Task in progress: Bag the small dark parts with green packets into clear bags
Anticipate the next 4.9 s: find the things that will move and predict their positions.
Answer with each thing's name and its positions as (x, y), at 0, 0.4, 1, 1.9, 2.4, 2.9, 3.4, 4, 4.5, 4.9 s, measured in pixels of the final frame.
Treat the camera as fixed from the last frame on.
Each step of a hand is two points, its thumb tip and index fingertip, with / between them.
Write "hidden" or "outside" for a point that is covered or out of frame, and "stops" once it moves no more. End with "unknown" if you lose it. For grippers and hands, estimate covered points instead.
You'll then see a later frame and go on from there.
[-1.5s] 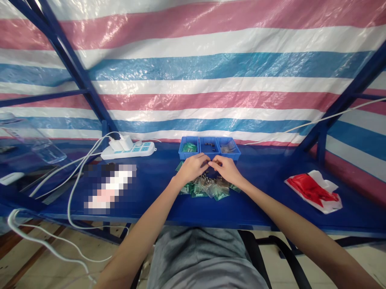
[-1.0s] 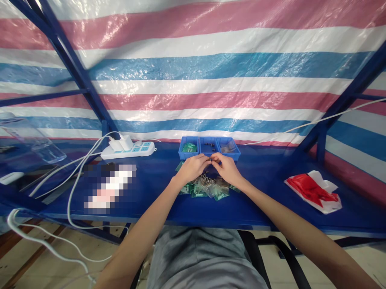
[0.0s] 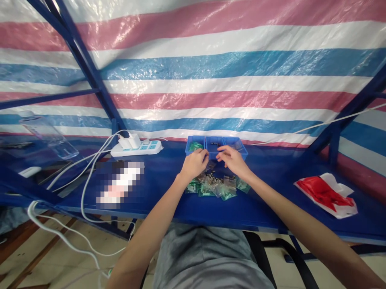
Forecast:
small clear plastic bag: hidden hidden (209, 163) (217, 155) (217, 157) (216, 156) (217, 155) (221, 149) (233, 146) hidden
left hand: (207, 157)/(208, 157) (210, 166)/(210, 161) (205, 159)/(210, 154) (212, 158)/(216, 152) (213, 158)/(215, 158) (211, 157)/(212, 156) (214, 162)/(216, 158) (209, 156)/(213, 149) (210, 157)/(214, 154) (205, 156)/(209, 151)
right hand: (219, 154)/(217, 152) (218, 167)/(213, 167) (216, 164)/(213, 162) (218, 157)/(218, 158) (220, 158)/(215, 156) (216, 159)/(215, 164) (217, 158)/(216, 162) (225, 151)/(221, 152) (234, 148)/(232, 145) (232, 155)/(229, 154)

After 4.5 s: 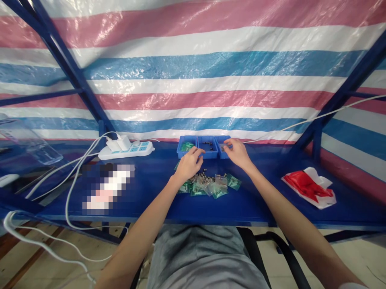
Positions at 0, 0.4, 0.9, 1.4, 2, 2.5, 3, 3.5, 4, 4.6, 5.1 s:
small clear plastic bag: hidden hidden hidden hidden (216, 179) (217, 174) (210, 159) (207, 157) stops
left hand: (202, 156)/(206, 154) (197, 155)/(201, 151) (194, 156)/(200, 151) (194, 156)/(201, 151) (201, 158)/(206, 156) (202, 159)/(207, 158) (209, 163)/(212, 160) (204, 157)/(207, 159) (205, 162)/(208, 155) (205, 157)/(207, 157) (207, 163)/(208, 157)
right hand: (225, 147)/(223, 144) (224, 154)/(221, 152) (222, 154)/(219, 152) (224, 155)/(218, 152) (215, 180)/(214, 175) (215, 171)/(217, 171) (211, 157)/(213, 154) (210, 161)/(209, 158) (210, 158)/(210, 157) (213, 159)/(209, 156) (209, 158)/(209, 160)

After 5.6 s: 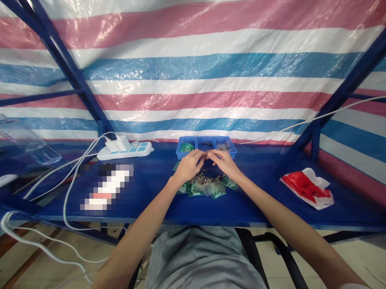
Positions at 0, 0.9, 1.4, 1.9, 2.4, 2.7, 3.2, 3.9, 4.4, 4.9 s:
small clear plastic bag: (206, 156) (206, 157) (207, 153) (215, 150) (223, 147) stops
left hand: (204, 159)/(207, 157) (202, 163)/(210, 155) (201, 158)/(205, 147) (195, 157)/(199, 154) (197, 164)/(199, 161) (199, 164)/(201, 163) (203, 164)/(202, 164) (204, 161)/(206, 161) (202, 159)/(206, 159) (205, 160)/(204, 162)
right hand: (208, 155)/(206, 159) (206, 160)/(205, 163) (211, 154)/(210, 154) (220, 151)/(220, 148) (204, 171)/(203, 173) (207, 167)/(205, 168) (206, 161)/(204, 162) (208, 163)/(207, 166) (206, 162)/(207, 167) (208, 158)/(206, 159)

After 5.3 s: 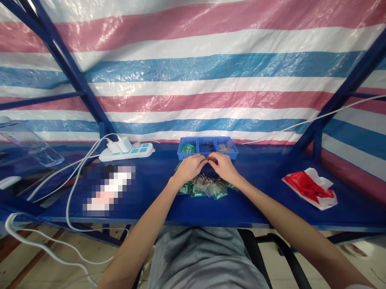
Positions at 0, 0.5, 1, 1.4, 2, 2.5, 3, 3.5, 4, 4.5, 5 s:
small dark part: (208, 159) (207, 160) (207, 157) (208, 158) (210, 147) hidden hidden hidden hidden hidden hidden
small dark part: hidden hidden hidden hidden hidden hidden (217, 178) (211, 172) (212, 168) (209, 162) (210, 162)
left hand: (207, 161)/(205, 164) (205, 161)/(206, 162) (206, 160)/(207, 159) (206, 159)/(207, 159) (202, 157)/(204, 155) (203, 161)/(205, 159) (203, 163)/(205, 163) (203, 163)/(205, 163) (203, 163)/(206, 163) (207, 165)/(207, 166) (209, 164)/(208, 162)
right hand: (209, 161)/(207, 161) (209, 161)/(208, 164) (207, 159)/(211, 166) (209, 160)/(207, 161) (210, 145)/(210, 150) (215, 165)/(213, 166) (221, 179)/(219, 180) (215, 174)/(213, 175) (212, 169)/(212, 169) (210, 164)/(209, 165) (211, 164)/(207, 165)

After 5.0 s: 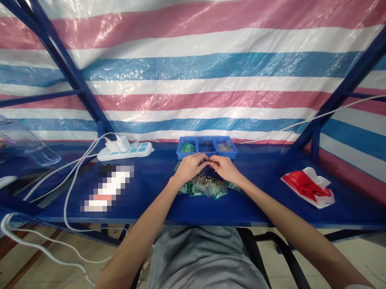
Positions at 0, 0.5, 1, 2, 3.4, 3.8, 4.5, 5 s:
small dark part: (209, 161) (209, 161) (208, 161) (208, 160) (210, 143) hidden hidden hidden
right hand: (211, 163)/(207, 164) (209, 162)/(210, 165) (209, 163)/(209, 165) (209, 161)/(210, 163) (211, 147)/(210, 147) (217, 160)/(212, 157) (214, 165)/(211, 164) (211, 164)/(211, 161)

